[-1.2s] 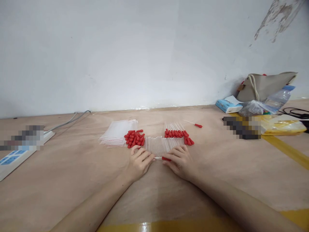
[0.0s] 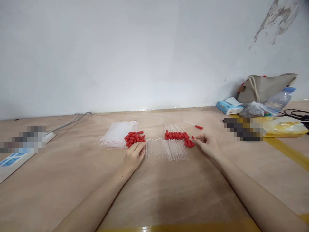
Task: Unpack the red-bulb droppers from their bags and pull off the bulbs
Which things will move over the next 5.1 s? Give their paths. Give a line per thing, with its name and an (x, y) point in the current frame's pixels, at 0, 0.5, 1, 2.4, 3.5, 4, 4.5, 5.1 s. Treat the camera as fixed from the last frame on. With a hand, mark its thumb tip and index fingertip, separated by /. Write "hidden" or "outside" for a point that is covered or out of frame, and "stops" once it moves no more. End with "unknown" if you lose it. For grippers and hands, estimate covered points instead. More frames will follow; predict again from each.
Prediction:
clear dropper tube: (147, 142) (148, 148) (148, 148) hidden hidden hidden hidden hidden
red rubber bulb: (199, 127) (199, 127) (200, 123) (167, 162) (195, 134) (192, 140) stops
clear dropper tube: (190, 124) (190, 124) (193, 121) (158, 161) (146, 142) (147, 149) (146, 149) hidden
left hand: (143, 147)/(148, 144) (146, 151)/(152, 147) (146, 150)/(152, 146) (154, 160)/(156, 160) (143, 147)/(148, 143) (151, 153)/(152, 149) (149, 159)/(145, 154) (151, 158)/(145, 157)
right hand: (193, 138)/(195, 138) (198, 131)/(198, 132) (200, 125)/(199, 123) (169, 161)/(168, 161) (194, 137)/(195, 133) (191, 141)/(192, 140) (193, 135)/(193, 137) (185, 132)/(191, 137)

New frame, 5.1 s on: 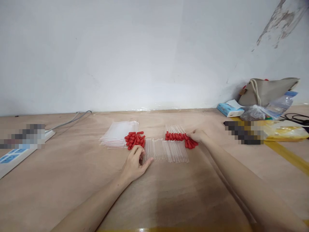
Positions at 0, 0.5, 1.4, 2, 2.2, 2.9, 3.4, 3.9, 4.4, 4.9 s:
red rubber bulb: (186, 136) (170, 152) (166, 168) (171, 165) (183, 150) (193, 141) (194, 142) stops
clear dropper tube: (182, 130) (160, 149) (158, 166) (159, 165) (147, 150) (150, 147) (150, 149) hidden hidden hidden
red rubber bulb: hidden hidden hidden hidden hidden hidden hidden hidden (182, 130) (166, 159)
clear dropper tube: hidden hidden hidden hidden hidden hidden hidden hidden (175, 126) (156, 157)
left hand: (151, 159)/(145, 158) (151, 157)/(153, 149) (156, 164)/(158, 164) (152, 163)/(155, 163) (143, 155)/(148, 150) (152, 148)/(155, 146) (151, 153)/(153, 147) (149, 157)/(152, 149) (148, 156)/(151, 144) (155, 160)/(159, 156)
right hand: (185, 134)/(191, 139) (173, 152)/(175, 156) (169, 167)/(170, 168) (175, 164)/(172, 164) (183, 152)/(181, 150) (193, 142)/(193, 141) (194, 139)/(193, 140) unknown

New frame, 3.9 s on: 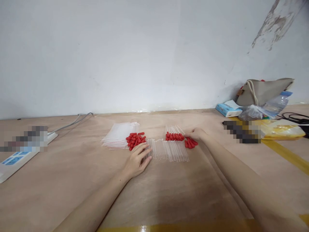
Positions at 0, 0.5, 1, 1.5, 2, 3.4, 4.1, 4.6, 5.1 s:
red rubber bulb: hidden (182, 131) (167, 158) (165, 162) (177, 152) (190, 135) (189, 139) stops
clear dropper tube: hidden (175, 126) (157, 157) (157, 161) (147, 153) (153, 148) (152, 149) hidden hidden
left hand: (150, 157)/(153, 149) (149, 156)/(152, 144) (156, 159)/(160, 155) (155, 161)/(159, 159) (144, 155)/(148, 152) (158, 156)/(158, 152) (153, 156)/(154, 154) stops

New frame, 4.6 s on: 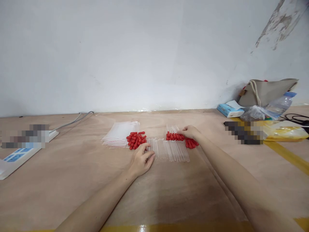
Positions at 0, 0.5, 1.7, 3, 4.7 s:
red rubber bulb: hidden (184, 130) (173, 148) (184, 135) (188, 137)
clear dropper tube: hidden (177, 128) (164, 146) (152, 144) (154, 147)
left hand: (153, 156)/(155, 154) (153, 156)/(155, 153) (155, 154)/(156, 142) (149, 150)/(153, 143) (167, 159)/(167, 147)
right hand: (178, 133)/(183, 135) (181, 131)/(185, 133) (173, 147)/(174, 148) (186, 138)/(183, 135) (186, 131)/(187, 133)

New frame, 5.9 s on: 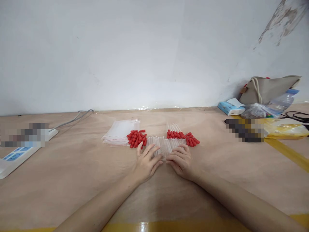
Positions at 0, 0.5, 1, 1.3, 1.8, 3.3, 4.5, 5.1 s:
red rubber bulb: (168, 159) (169, 159) (177, 156) (185, 134) (190, 129) hidden hidden hidden
clear dropper tube: (160, 158) (161, 159) (157, 156) (156, 147) (160, 142) hidden hidden hidden
red rubber bulb: hidden hidden hidden hidden (183, 135) (184, 135) (168, 155) (169, 159)
clear dropper tube: hidden hidden hidden hidden hidden (178, 128) (160, 154) (161, 158)
left hand: (160, 161)/(164, 155) (159, 160)/(164, 160) (154, 158)/(158, 157) (149, 153)/(156, 144) (160, 145)/(163, 145) (166, 159)/(166, 145) (159, 155)/(162, 154) (160, 158)/(162, 158)
right hand: (169, 160)/(168, 161) (170, 160)/(170, 159) (176, 156)/(176, 157) (186, 136)/(182, 133) (192, 126)/(192, 128) (182, 136)/(183, 136) (169, 160)/(168, 153) (171, 159)/(172, 160)

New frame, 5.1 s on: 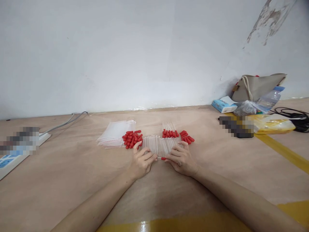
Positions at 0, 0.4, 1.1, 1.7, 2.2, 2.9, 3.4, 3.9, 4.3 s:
red rubber bulb: (164, 158) (166, 160) (183, 124) (182, 132) (182, 133) hidden hidden hidden hidden
clear dropper tube: (156, 158) (158, 159) (157, 138) (158, 144) hidden hidden hidden hidden hidden
red rubber bulb: hidden hidden (177, 133) (177, 133) (177, 133) (176, 132) (173, 133) (167, 152) (167, 156)
clear dropper tube: hidden hidden hidden hidden (173, 127) (173, 126) (168, 128) (158, 153) (158, 156)
left hand: (155, 157)/(158, 158) (155, 158)/(159, 158) (155, 144)/(159, 141) (167, 156)/(163, 150) (170, 166)/(166, 144) (170, 160)/(166, 141) (150, 144)/(147, 132) (156, 154)/(158, 153) (155, 155)/(158, 155)
right hand: (167, 158)/(167, 159) (169, 160)/(168, 161) (184, 124)/(185, 122) (181, 128)/(181, 128) (180, 125)/(181, 126) (174, 129)/(177, 130) (172, 132)/(171, 134) (166, 154)/(164, 151) (167, 158)/(171, 158)

